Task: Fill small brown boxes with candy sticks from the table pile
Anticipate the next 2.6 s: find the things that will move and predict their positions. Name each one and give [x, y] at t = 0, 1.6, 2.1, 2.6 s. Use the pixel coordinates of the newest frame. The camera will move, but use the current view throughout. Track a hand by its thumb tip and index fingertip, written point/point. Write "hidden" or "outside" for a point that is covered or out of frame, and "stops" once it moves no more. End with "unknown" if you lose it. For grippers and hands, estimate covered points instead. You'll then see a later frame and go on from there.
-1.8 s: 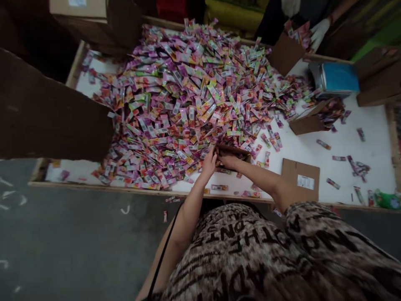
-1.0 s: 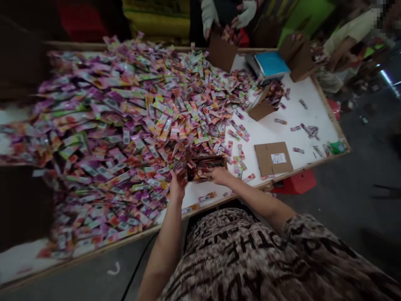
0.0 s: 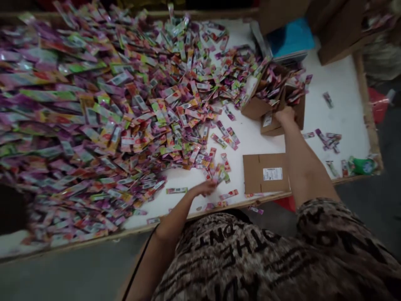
small brown cardboard box: [282, 117] [250, 184] stops
small brown cardboard box: [266, 173] [176, 209] [188, 203] [188, 206]
left hand: [216, 193]/[217, 187] [123, 225]/[122, 213] [154, 241]/[147, 214] [162, 214]/[162, 204]
right hand: [274, 113]/[279, 110] [184, 216]/[190, 211] [192, 210]/[200, 198] [182, 236]/[185, 209]

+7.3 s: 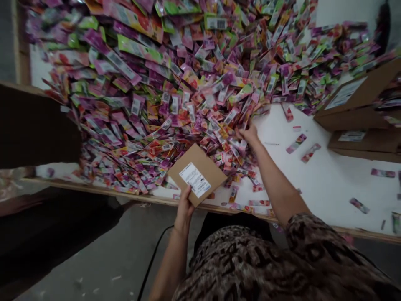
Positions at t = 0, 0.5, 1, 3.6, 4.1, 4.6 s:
small brown cardboard box: [197, 174] [132, 133] hidden [174, 157] [172, 196] [202, 165]
handful of candy sticks: [233, 134] [229, 127] [225, 120] [219, 131] [226, 136] [231, 139]
left hand: [188, 188]/[187, 182] [123, 167]/[135, 149] unknown

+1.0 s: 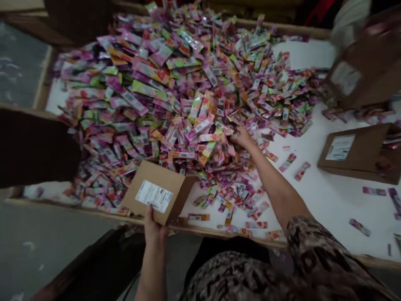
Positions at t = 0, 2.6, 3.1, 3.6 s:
small brown cardboard box: hidden [170, 176] [165, 217] [197, 184]
handful of candy sticks: [219, 140] [213, 151] [220, 155] [225, 157]
right hand: [229, 139]/[230, 133] [211, 149]/[216, 148] [280, 150]/[280, 148] [230, 155]/[231, 152]

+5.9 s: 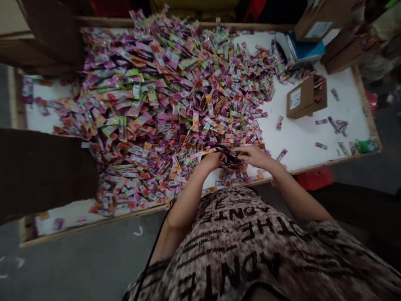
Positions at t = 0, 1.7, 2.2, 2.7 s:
small brown cardboard box: [231, 159] [222, 156] [216, 159] [222, 160]
left hand: [222, 163]/[223, 157] [202, 155]/[202, 151] [196, 155]/[200, 153] [206, 152]/[204, 146]
right hand: [239, 157]/[232, 151] [235, 132]/[236, 124] [212, 165]/[212, 152] [228, 174]/[220, 164]

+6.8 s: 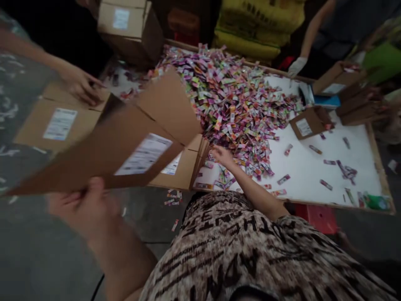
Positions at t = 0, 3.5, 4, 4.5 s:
small brown cardboard box: [122, 142] [212, 146] [220, 186] [220, 162]
left hand: [126, 173]/[109, 165] [207, 159]/[199, 155] [218, 189]/[212, 188] [220, 165]/[215, 164]

